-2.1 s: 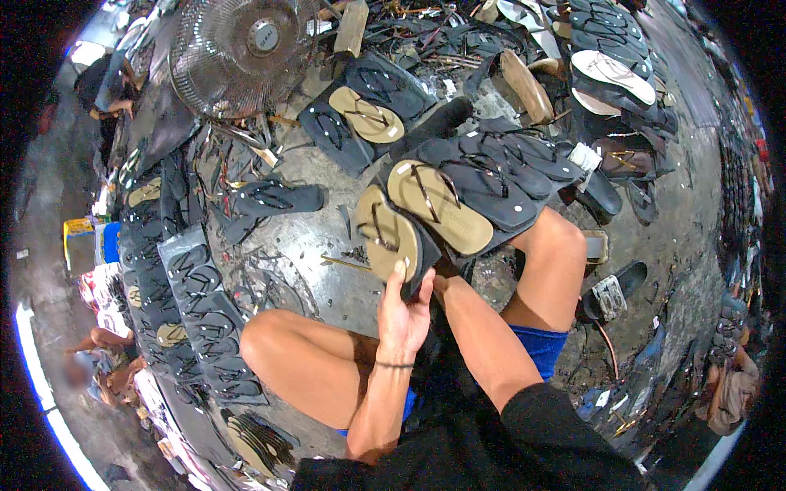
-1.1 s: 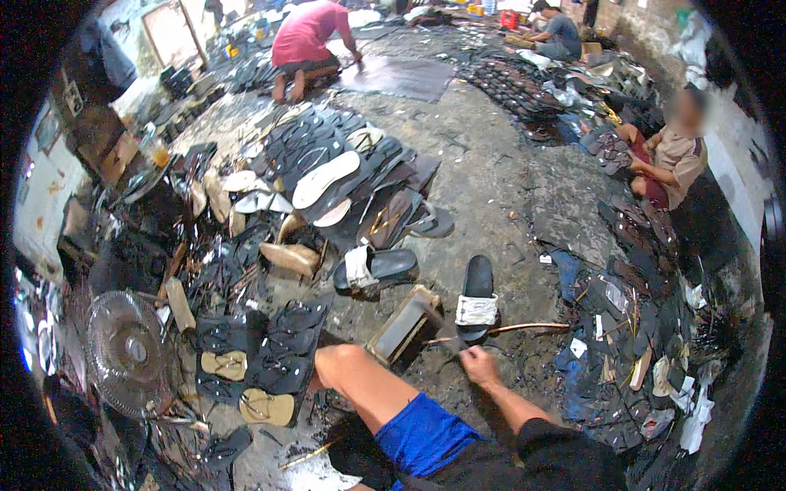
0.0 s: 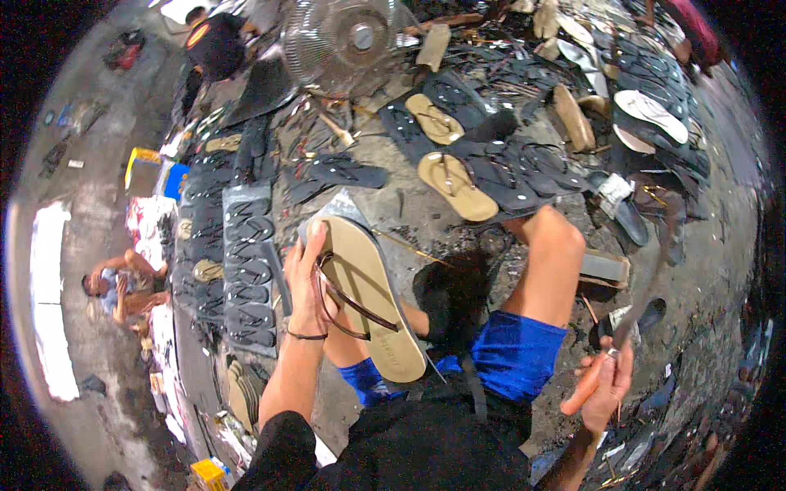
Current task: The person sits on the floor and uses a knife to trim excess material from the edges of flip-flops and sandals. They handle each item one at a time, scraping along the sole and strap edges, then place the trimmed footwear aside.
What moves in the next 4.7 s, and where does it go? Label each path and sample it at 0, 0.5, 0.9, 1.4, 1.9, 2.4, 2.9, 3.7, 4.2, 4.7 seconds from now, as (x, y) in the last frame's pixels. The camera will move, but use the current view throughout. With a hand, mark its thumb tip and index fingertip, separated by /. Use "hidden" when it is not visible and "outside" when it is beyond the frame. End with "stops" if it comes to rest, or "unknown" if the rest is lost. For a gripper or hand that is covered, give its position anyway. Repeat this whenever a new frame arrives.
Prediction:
long knife with wooden handle: (632, 313) (414, 370) (387, 325) (418, 284) (434, 218) (467, 325) (399, 328) (363, 285) (417, 225) (409, 334)
tan flip-flop: (366, 297) (357, 363) (375, 372) (390, 362) (369, 264) (386, 279) (365, 318) (361, 324) (380, 350) (351, 368)
left hand: (312, 230)/(323, 226) (306, 299)/(313, 289) (350, 315)/(346, 295) (412, 309)/(408, 280) (361, 295)/(388, 274) (398, 304)/(403, 288) (379, 349)/(388, 338) (354, 344)/(378, 338) (389, 391)/(384, 378) (315, 301)/(330, 295)
right hand: (604, 361)/(613, 341) (452, 407)/(454, 387) (450, 369)/(452, 340) (436, 299)/(413, 254) (469, 336)/(466, 284) (504, 389)/(514, 375) (447, 374)/(437, 342) (417, 325)/(401, 293) (411, 232)/(405, 253) (459, 378)/(460, 355)

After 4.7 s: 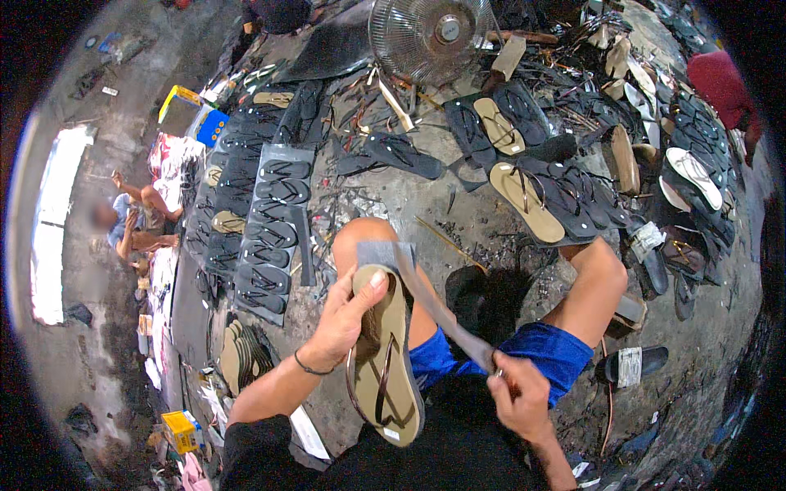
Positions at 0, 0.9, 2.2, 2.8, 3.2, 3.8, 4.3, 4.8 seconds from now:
long knife with wooden handle: (452, 329) (438, 308) (450, 350) (576, 293) (524, 256) (516, 249) (493, 208) (473, 175)
tan flip-flop: (383, 354) (426, 389) (398, 318) (393, 179) stops
tan flip-flop: (526, 201) (526, 201) (526, 201) (525, 201) (497, 176) (503, 193) (514, 206) (478, 222)
left hand: (377, 277)/(388, 274) (465, 340)/(468, 322) (418, 331)/(433, 327) (518, 206)/(526, 220) (495, 183)/(495, 194) (500, 206)/(499, 214) (512, 220)/(518, 228) (470, 256)/(478, 255)
right hand: (491, 381)/(498, 359) (512, 339)/(514, 322) (486, 402)/(493, 383) (552, 332)/(559, 319) (519, 315)/(526, 305) (515, 271)/(521, 276) (502, 259)/(512, 241) (469, 193)/(476, 197)

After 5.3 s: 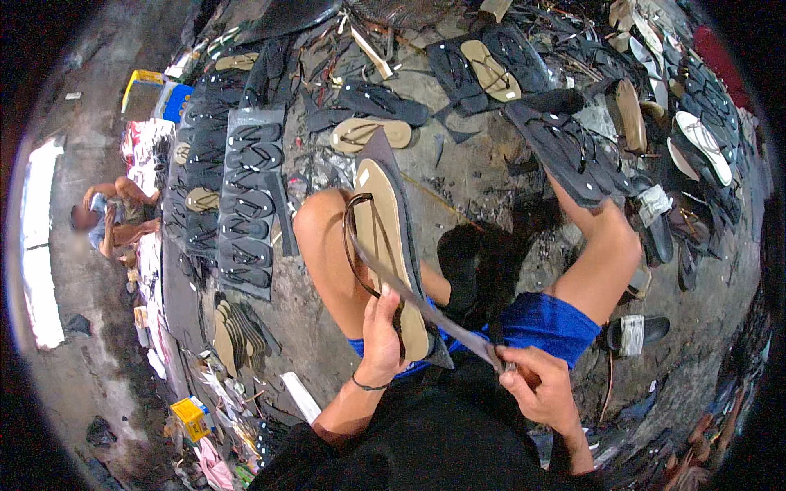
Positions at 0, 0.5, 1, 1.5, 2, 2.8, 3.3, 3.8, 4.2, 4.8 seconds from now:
long knife with wooden handle: (445, 323) (413, 282) (461, 181) (439, 353) (427, 293) (522, 113) (511, 311) (457, 304) (442, 194) (450, 342)
tan flip-flop: (387, 258) (392, 278) (436, 339) (384, 347) (410, 362) (430, 260) (416, 237) (400, 293) (430, 333) (389, 360)
left hand: (385, 284)/(410, 284) (382, 300)/(412, 306) (425, 309)/(425, 275) (335, 262)/(348, 251) (400, 294)/(394, 252) (485, 407)/(498, 371) (425, 240)/(439, 221) (424, 318)/(422, 295) (428, 354)/(439, 297) (370, 295)/(386, 283)
right hand: (503, 371)/(503, 345) (464, 334)/(469, 310) (470, 287)/(479, 255) (479, 403)/(487, 381) (495, 352)/(507, 324) (532, 284)/(561, 224) (523, 372)/(539, 356) (497, 366)/(500, 339) (459, 291)/(467, 266) (496, 383)/(510, 358)

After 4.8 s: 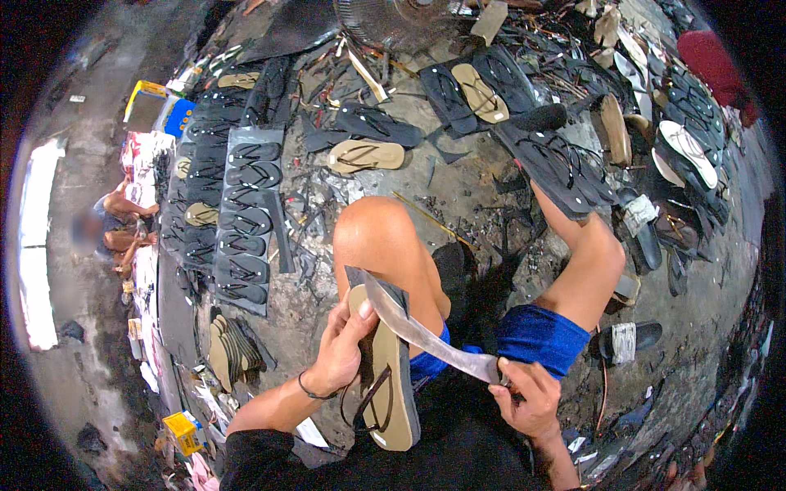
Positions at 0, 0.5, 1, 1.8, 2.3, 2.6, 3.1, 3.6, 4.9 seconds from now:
long knife with wooden handle: (442, 350) (436, 324) (466, 191) (473, 304) (443, 356) (400, 338) (549, 250) (564, 240) hidden
tan flip-flop: (383, 368) (407, 393) (392, 260) (381, 276) (373, 287) (367, 296) (348, 139) stops
black flip-flop: (547, 173) (547, 173) (547, 173) (547, 173) (547, 173) (547, 173) (547, 173) (514, 162) (515, 180)
rubber sheet with black flip-flops: (577, 169) (577, 169) (577, 169) (577, 169) (577, 169) (577, 169) (577, 169) (556, 181) (567, 186)
left hand: (365, 302)/(381, 291) (429, 349)/(440, 333) (472, 410)/(464, 363) (401, 299)/(421, 292) (376, 312)/(401, 308) (367, 327)/(390, 325) (440, 170)/(464, 196) (496, 165)/(498, 171) (499, 203)/(503, 201)
right hand: (488, 388)/(500, 363) (511, 373)/(519, 341) (517, 321)/(504, 272) (499, 369)/(510, 349) (481, 403)/(491, 382) (448, 382)/(455, 363) (527, 322)/(528, 303) (535, 310)/(541, 293) (487, 198)/(495, 200)

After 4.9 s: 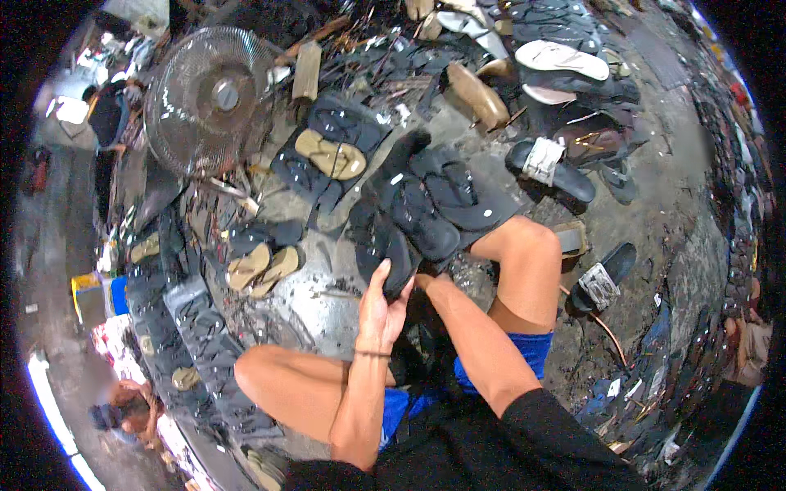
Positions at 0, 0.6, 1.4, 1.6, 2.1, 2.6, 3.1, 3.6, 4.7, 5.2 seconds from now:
long knife with wooden handle: hidden (584, 232) (547, 228) (499, 285) (460, 336) (386, 415) (353, 410) (389, 414) (343, 450) (367, 390)
black flip-flop: (379, 245) (249, 391) (305, 396) (318, 397) (349, 397) (314, 465) (315, 473) outside outside (357, 421)
rubber sheet with black flip-flops: (442, 203) (398, 199) stops
left hand: (383, 268)/(388, 259) (201, 418)/(173, 390) (335, 372)/(312, 336) (329, 371)/(309, 340) (283, 367)/(274, 345) (258, 408)/(261, 388) (290, 425)/(288, 395) (301, 438)/(292, 407) (391, 479)/(378, 434) (348, 427)/(356, 395)
right hand: (388, 248)/(397, 243) (566, 258)/(546, 258) (546, 269)/(552, 250) (507, 306)/(513, 285) (529, 335)/(534, 313) (445, 439)/(441, 422) (414, 433)/(404, 416) (461, 435)/(456, 420) (405, 462)/(369, 435) (374, 416)/(394, 401)

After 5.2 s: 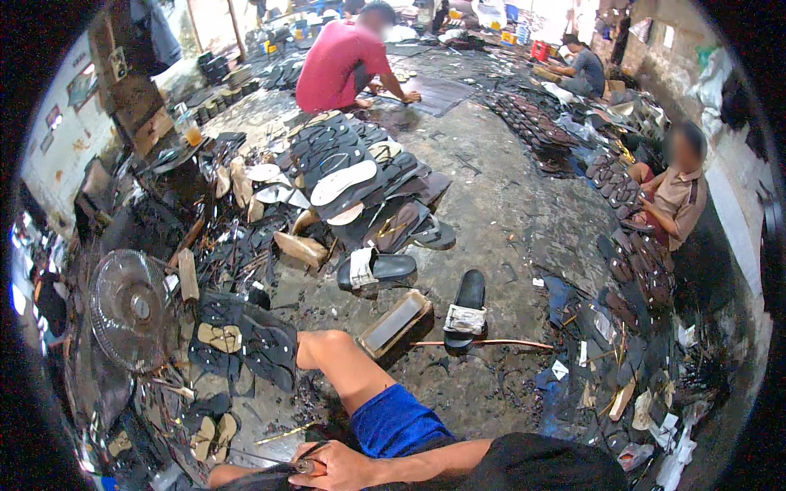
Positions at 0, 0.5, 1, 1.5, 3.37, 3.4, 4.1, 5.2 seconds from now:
long knife with wooden handle: (282, 463) (330, 428) (337, 479) outside outside (294, 490) (243, 485) (313, 463)
black flip-flop: (276, 479) (257, 472) (277, 485) outside outside outside outside (280, 478)
left hand: outside/(295, 481) (268, 481)/(269, 471) outside/(299, 484) outside outside outside (280, 481)/(280, 474) (291, 478)/(297, 466)
right hand: (295, 478)/(312, 470) (398, 451)/(385, 436) (381, 481)/(375, 469) (334, 490)/(332, 481) (340, 476)/(320, 463) (337, 475)/(317, 461) (268, 464)/(262, 454) (367, 467)/(360, 453)

